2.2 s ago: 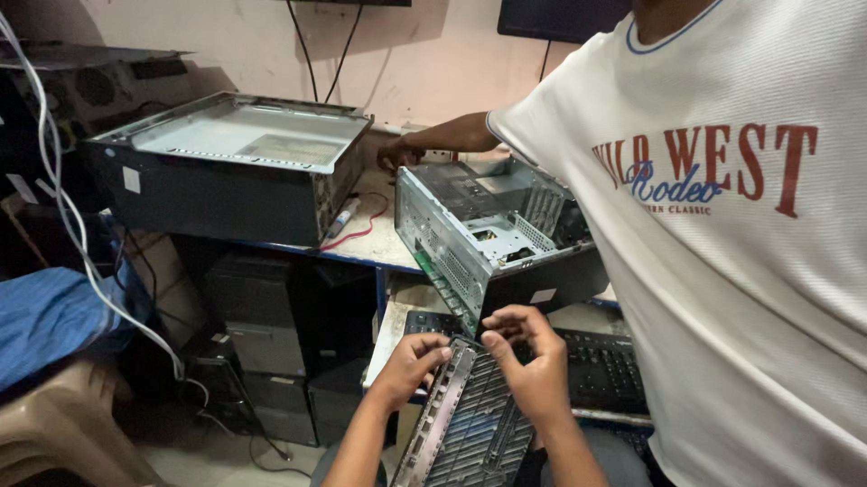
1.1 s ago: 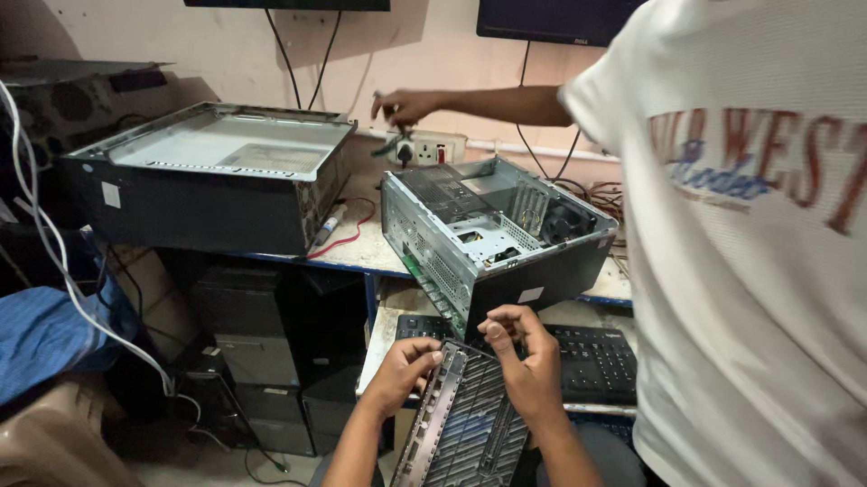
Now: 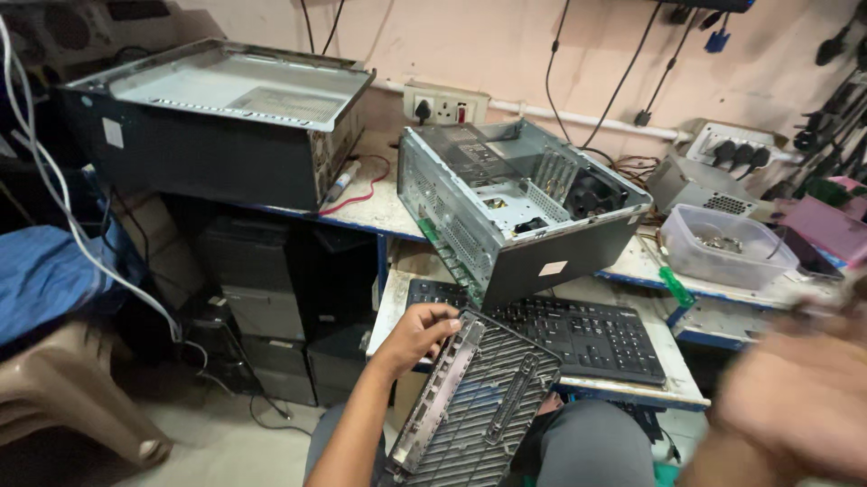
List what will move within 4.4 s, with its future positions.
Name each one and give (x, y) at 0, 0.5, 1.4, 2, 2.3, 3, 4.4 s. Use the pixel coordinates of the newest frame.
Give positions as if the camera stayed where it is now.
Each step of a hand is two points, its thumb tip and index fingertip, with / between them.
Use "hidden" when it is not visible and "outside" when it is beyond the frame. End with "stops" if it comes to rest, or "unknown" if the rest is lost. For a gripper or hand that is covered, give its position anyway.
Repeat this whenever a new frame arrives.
black ribbed computer front panel with metal strip: (474, 406) (467, 416) (477, 412) (486, 417) (486, 421) (453, 281) (500, 215)
teal-handled cutting pliers: (566, 216) (745, 376) (691, 356) (512, 352) (509, 359) (670, 348) (668, 279)
left hand: (457, 324)/(461, 325) (457, 326)/(462, 325) (458, 325)/(462, 326) (471, 355)/(473, 352) (468, 379)/(449, 384) (287, 354)/(294, 345) (471, 282)/(470, 262)
right hand: outside outside (749, 326)/(716, 340) (497, 371)/(498, 344) (495, 373)/(500, 341) (685, 312)/(675, 318) (691, 248)/(685, 244)

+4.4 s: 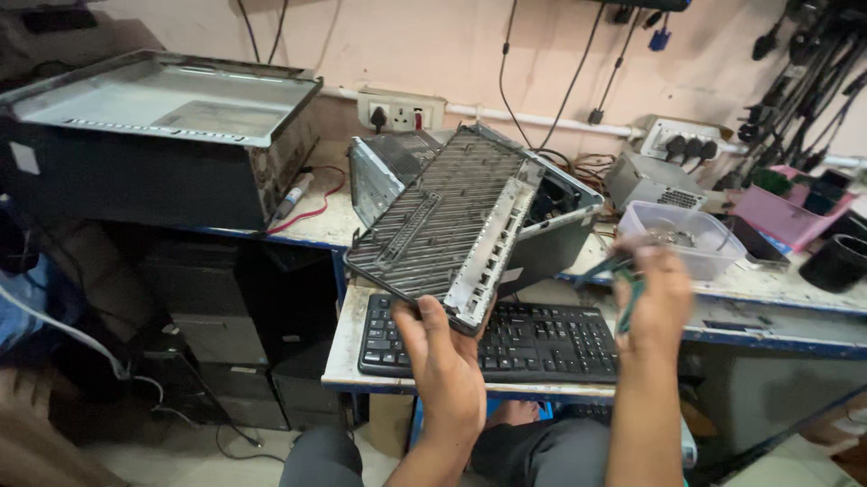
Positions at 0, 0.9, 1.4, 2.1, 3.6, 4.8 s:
teal-handled cutting pliers: (623, 277) (568, 279) (519, 380) (519, 362) (537, 296) (537, 301)
left hand: (421, 301)/(422, 278) (442, 310)/(414, 306) (508, 365)/(484, 387) (489, 358)/(483, 385) (467, 302)/(474, 287) (471, 301)/(478, 292)
right hand: (643, 244)/(637, 241) (555, 281)/(562, 258) (494, 378)/(506, 329) (510, 400)/(509, 342) (522, 331)/(532, 276) (553, 337)/(531, 280)

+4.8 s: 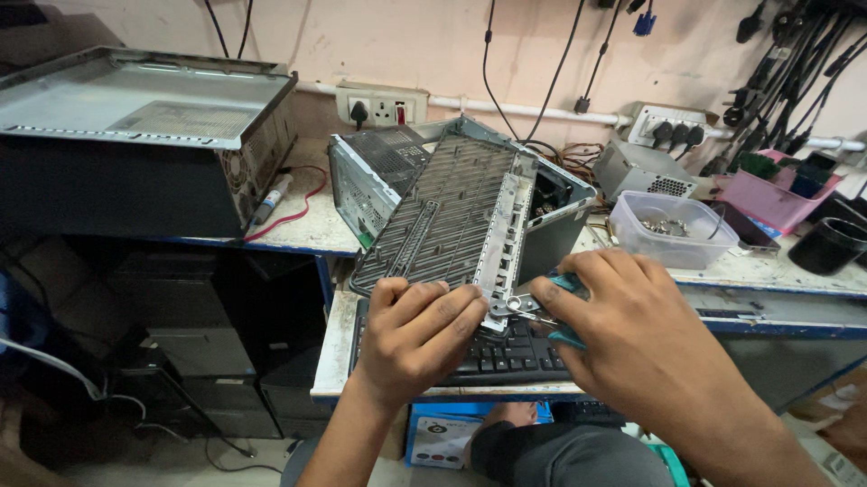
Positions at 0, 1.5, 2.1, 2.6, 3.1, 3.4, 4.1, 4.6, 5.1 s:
teal-handled cutting pliers: (545, 308) (549, 306) (549, 302) (548, 304) (547, 305) (554, 293) (545, 300) (544, 298) (539, 295)
right hand: (563, 347)/(537, 287) (566, 348)/(540, 284) (575, 338)/(538, 282) (576, 340)/(533, 279) (578, 343)/(536, 281) (577, 331)/(548, 275) (577, 334)/(535, 278) (573, 337)/(532, 281) (577, 329)/(529, 280)

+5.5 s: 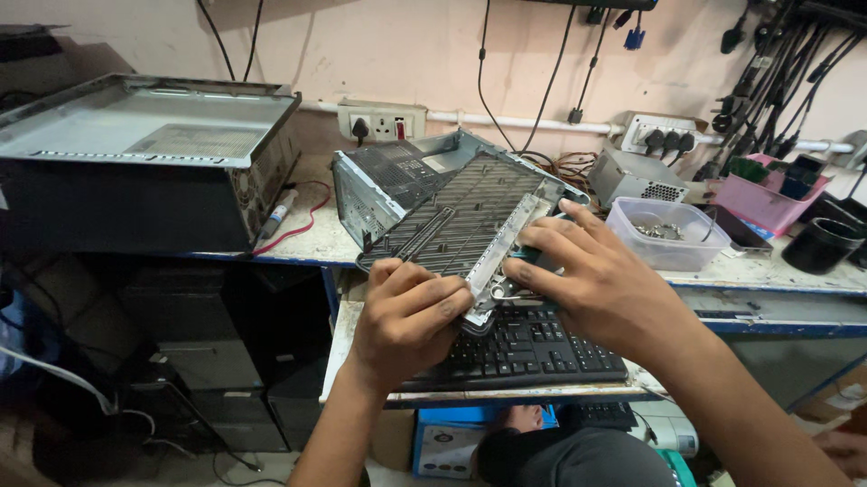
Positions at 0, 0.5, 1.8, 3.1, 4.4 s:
teal-handled cutting pliers: (518, 279) (511, 280) (528, 291) (523, 296) (540, 304)
right hand: (555, 296)/(510, 263) (548, 294)/(503, 267) (563, 329)/(507, 276) (560, 329)/(508, 279) (578, 346)/(532, 280)

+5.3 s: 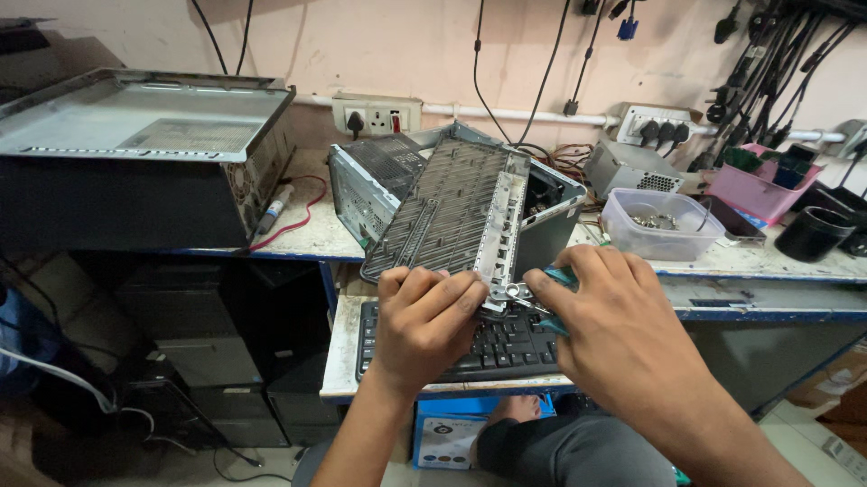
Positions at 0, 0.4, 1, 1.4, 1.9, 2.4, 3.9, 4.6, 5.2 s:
teal-handled cutting pliers: (539, 296) (539, 295) (540, 293) (540, 297) (536, 298) (536, 298) (573, 300) (508, 320) (535, 324)
left hand: (475, 295)/(484, 286) (477, 302)/(485, 288) (468, 304)/(484, 288) (468, 302)/(482, 288) (469, 297)/(483, 287) (469, 298)/(484, 284) (472, 303)/(494, 286) (475, 319)/(472, 287) (464, 322)/(441, 300)
right hand: (569, 332)/(527, 270) (571, 331)/(530, 274) (568, 314)/(538, 281) (568, 332)/(533, 276) (564, 335)/(527, 271) (560, 332)/(527, 271) (545, 297)/(561, 275) (488, 343)/(499, 310) (515, 325)/(525, 298)

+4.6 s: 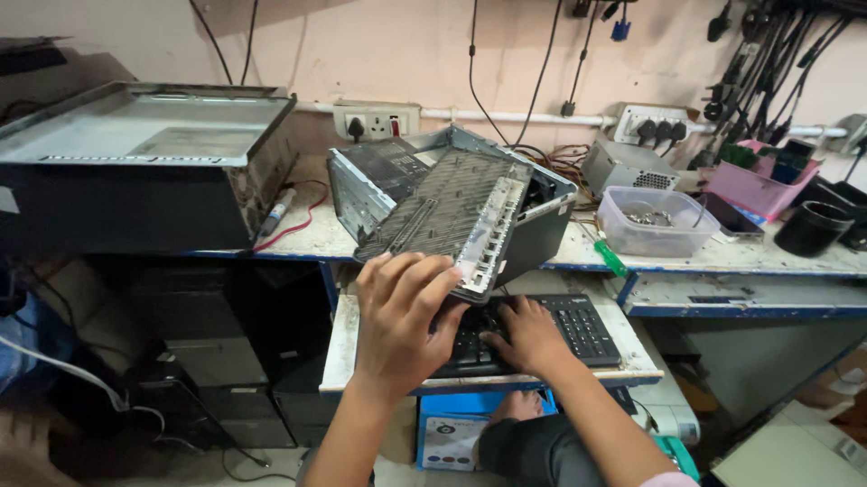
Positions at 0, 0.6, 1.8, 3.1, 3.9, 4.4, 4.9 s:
black ribbed computer front panel with metal strip: (450, 221) (430, 216) (433, 214) (437, 216) stops
teal-handled cutting pliers: (504, 314) (527, 315) (516, 284) stops
left hand: (462, 304)/(455, 272) (452, 308)/(428, 286) (450, 288)/(461, 265) stops
right hand: (485, 336)/(495, 305) (507, 316)/(518, 290) (526, 312)/(497, 258) (528, 314)/(500, 257) (529, 317)/(500, 259) (515, 307)/(497, 258) (522, 310)/(491, 255)

